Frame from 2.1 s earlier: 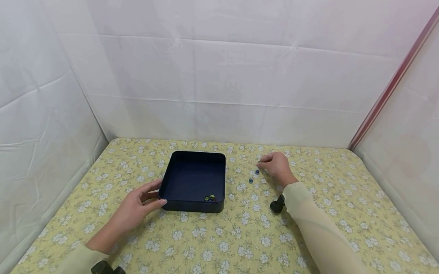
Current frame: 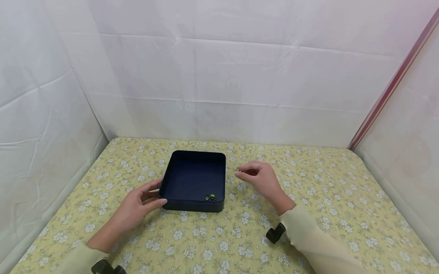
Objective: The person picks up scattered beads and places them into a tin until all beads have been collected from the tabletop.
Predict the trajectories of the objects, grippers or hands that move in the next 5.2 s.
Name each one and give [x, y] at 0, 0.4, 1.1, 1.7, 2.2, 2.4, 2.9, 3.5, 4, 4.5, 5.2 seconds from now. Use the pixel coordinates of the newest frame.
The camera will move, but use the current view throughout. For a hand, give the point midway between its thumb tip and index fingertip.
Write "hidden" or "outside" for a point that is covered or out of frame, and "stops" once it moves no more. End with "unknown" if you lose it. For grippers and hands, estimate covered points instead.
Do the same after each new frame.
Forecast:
green glass bead: [238, 169] [226, 173] [210, 171] [196, 169] [190, 168] [189, 168] [187, 171] [186, 175] [188, 178] [189, 182] [189, 183]
right hand: [231, 171] [220, 173] [206, 172] [193, 170] [187, 169] [185, 169] [184, 172] [183, 175] [185, 177] [186, 175] [187, 172]

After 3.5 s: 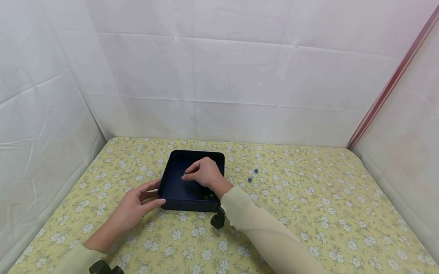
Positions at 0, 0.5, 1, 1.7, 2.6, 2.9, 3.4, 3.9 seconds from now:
right hand: [182, 175] [183, 176] [185, 175] [186, 171] [203, 165] [214, 162] [231, 161] [243, 162]

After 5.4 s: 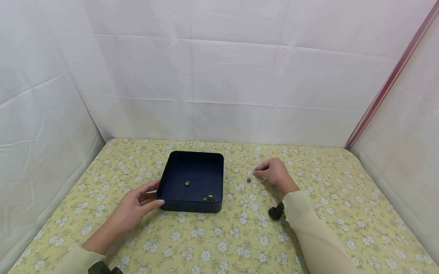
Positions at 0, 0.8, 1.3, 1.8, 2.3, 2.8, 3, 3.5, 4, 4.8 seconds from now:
blue glass bead: [255, 171] [256, 171] [255, 171] [255, 170] [254, 169] [248, 168] [245, 169] [236, 168] [222, 168] [202, 167]
right hand: [248, 171] [248, 171] [249, 171] [248, 171] [246, 169] [241, 170] [238, 170] [229, 169] [216, 168] [198, 168]

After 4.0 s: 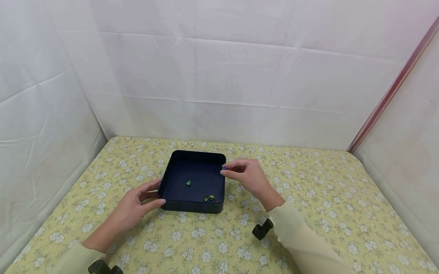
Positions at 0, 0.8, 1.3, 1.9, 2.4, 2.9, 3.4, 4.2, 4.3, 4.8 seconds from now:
blue glass bead: [224, 168] [205, 167] [197, 166] [191, 166] [189, 167] [189, 170] [189, 175] [194, 184] stops
right hand: [218, 169] [199, 168] [191, 167] [185, 168] [184, 169] [184, 172] [185, 174] [186, 171] [186, 170] [191, 166]

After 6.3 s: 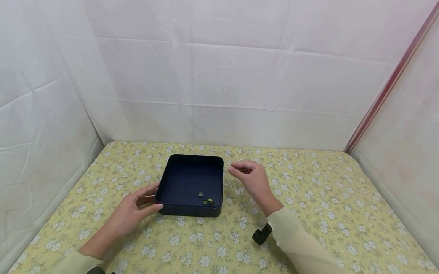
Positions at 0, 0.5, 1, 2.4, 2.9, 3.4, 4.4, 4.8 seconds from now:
blue glass bead: hidden hidden hidden [249, 183] [249, 183] [247, 181] [238, 174] [231, 174]
right hand: [225, 166] [232, 176] [238, 178] [242, 183] [242, 183] [241, 181] [231, 175] [224, 174]

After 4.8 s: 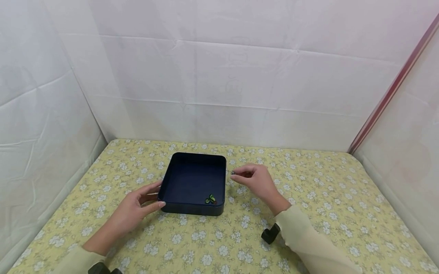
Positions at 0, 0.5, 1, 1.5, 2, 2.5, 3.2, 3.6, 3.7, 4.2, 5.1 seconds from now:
blue glass bead: [233, 173] [222, 171] [209, 170] [199, 169] [191, 168] [186, 168] [185, 171] [185, 176] [186, 177] [187, 179] [190, 189]
right hand: [227, 173] [216, 172] [204, 171] [195, 170] [187, 169] [182, 169] [182, 173] [182, 176] stops

